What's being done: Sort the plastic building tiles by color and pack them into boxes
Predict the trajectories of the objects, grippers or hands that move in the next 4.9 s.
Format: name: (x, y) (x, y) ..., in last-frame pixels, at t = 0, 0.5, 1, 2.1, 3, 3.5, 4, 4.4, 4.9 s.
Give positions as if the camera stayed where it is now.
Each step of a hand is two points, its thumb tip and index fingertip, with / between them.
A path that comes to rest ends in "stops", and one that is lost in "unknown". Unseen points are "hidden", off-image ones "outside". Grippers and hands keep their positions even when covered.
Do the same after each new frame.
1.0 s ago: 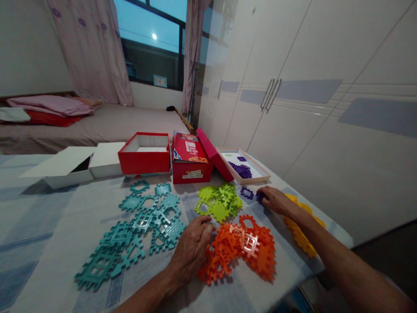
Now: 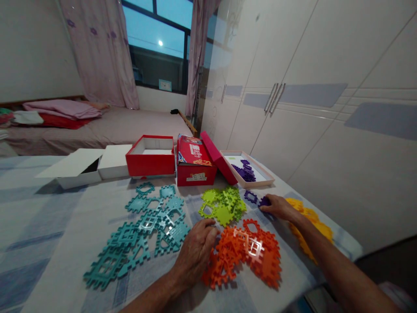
magenta box lid with flower outline: (219, 158) (219, 158) (219, 158) (251, 161) (230, 160) (219, 159) stops
small bunch of purple tiles: (264, 203) (254, 193) (247, 173) hidden hidden hidden hidden hidden hidden
purple frame tile: (251, 197) hidden hidden hidden hidden hidden hidden hidden (242, 181)
right hand: (261, 205)/(264, 204) (251, 195)/(251, 191) (247, 162)/(250, 153) (270, 165)/(270, 164) unknown

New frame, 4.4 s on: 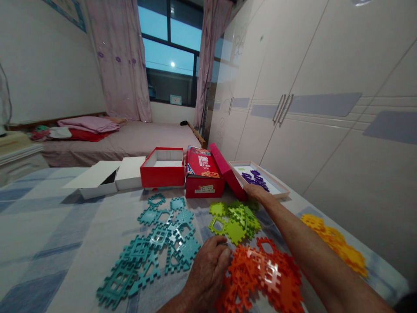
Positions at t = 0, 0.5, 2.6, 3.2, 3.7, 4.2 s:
magenta box lid with flower outline: (229, 172) (229, 172) hidden (259, 173) (264, 172) (282, 184)
left hand: (227, 248)/(235, 257) (227, 248)/(235, 257) (227, 253)/(234, 257) (226, 256)/(234, 257) (225, 259)/(234, 257) (225, 260)/(234, 257)
right hand: (241, 196)/(243, 192) (257, 194)/(256, 195) unknown

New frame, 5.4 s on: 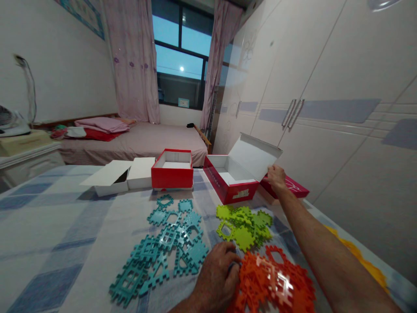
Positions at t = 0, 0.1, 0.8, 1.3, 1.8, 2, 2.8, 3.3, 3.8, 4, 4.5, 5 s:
red printed box with hinged lid: (233, 178) (235, 179) (242, 182) (248, 185) stops
bunch of yellow tiles: (367, 267) (367, 267) (367, 267) (367, 267) (367, 267) (367, 267) (321, 246) (334, 229) (257, 177) (242, 180) stops
bunch of yellow tiles: (330, 236) (330, 236) (330, 236) (330, 236) (330, 236) (330, 236) (330, 236) (330, 236) (330, 236) (330, 236) (309, 227) (332, 219)

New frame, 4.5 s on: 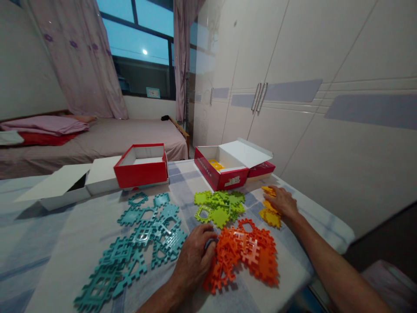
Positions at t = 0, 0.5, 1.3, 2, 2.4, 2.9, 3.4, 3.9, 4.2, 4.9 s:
bunch of yellow tiles: (270, 195) (286, 184) (215, 164) stops
bunch of yellow tiles: (270, 216) (270, 216) (270, 216) (263, 207) (272, 198) (236, 148) (215, 165) stops
yellow frame tile: hidden hidden hidden hidden hidden hidden (285, 214) (281, 207) (245, 155) hidden
right hand: (265, 193)/(269, 187) (283, 179)/(284, 180) (252, 170)/(255, 165) (258, 213)/(257, 198) (266, 199)/(269, 193) (235, 143)/(236, 144) (274, 193)/(276, 191) (279, 205)/(281, 202) (244, 156)/(248, 155) unknown

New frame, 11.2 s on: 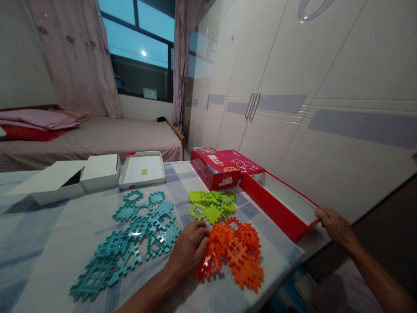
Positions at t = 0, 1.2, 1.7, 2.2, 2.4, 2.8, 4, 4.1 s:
bunch of orange tiles: (245, 252) (233, 243) (228, 243) (230, 239) (232, 239) (247, 229) hidden hidden
pile of orange tiles: (216, 251) (212, 253) (208, 255) (208, 247) (213, 244) (215, 240) stops
left hand: (205, 237)/(211, 238) (205, 238)/(211, 234) (205, 238)/(210, 230) (217, 245)/(214, 218) (225, 266)/(224, 228) (221, 262)/(221, 230) (217, 252)/(217, 228) (217, 252)/(217, 227)

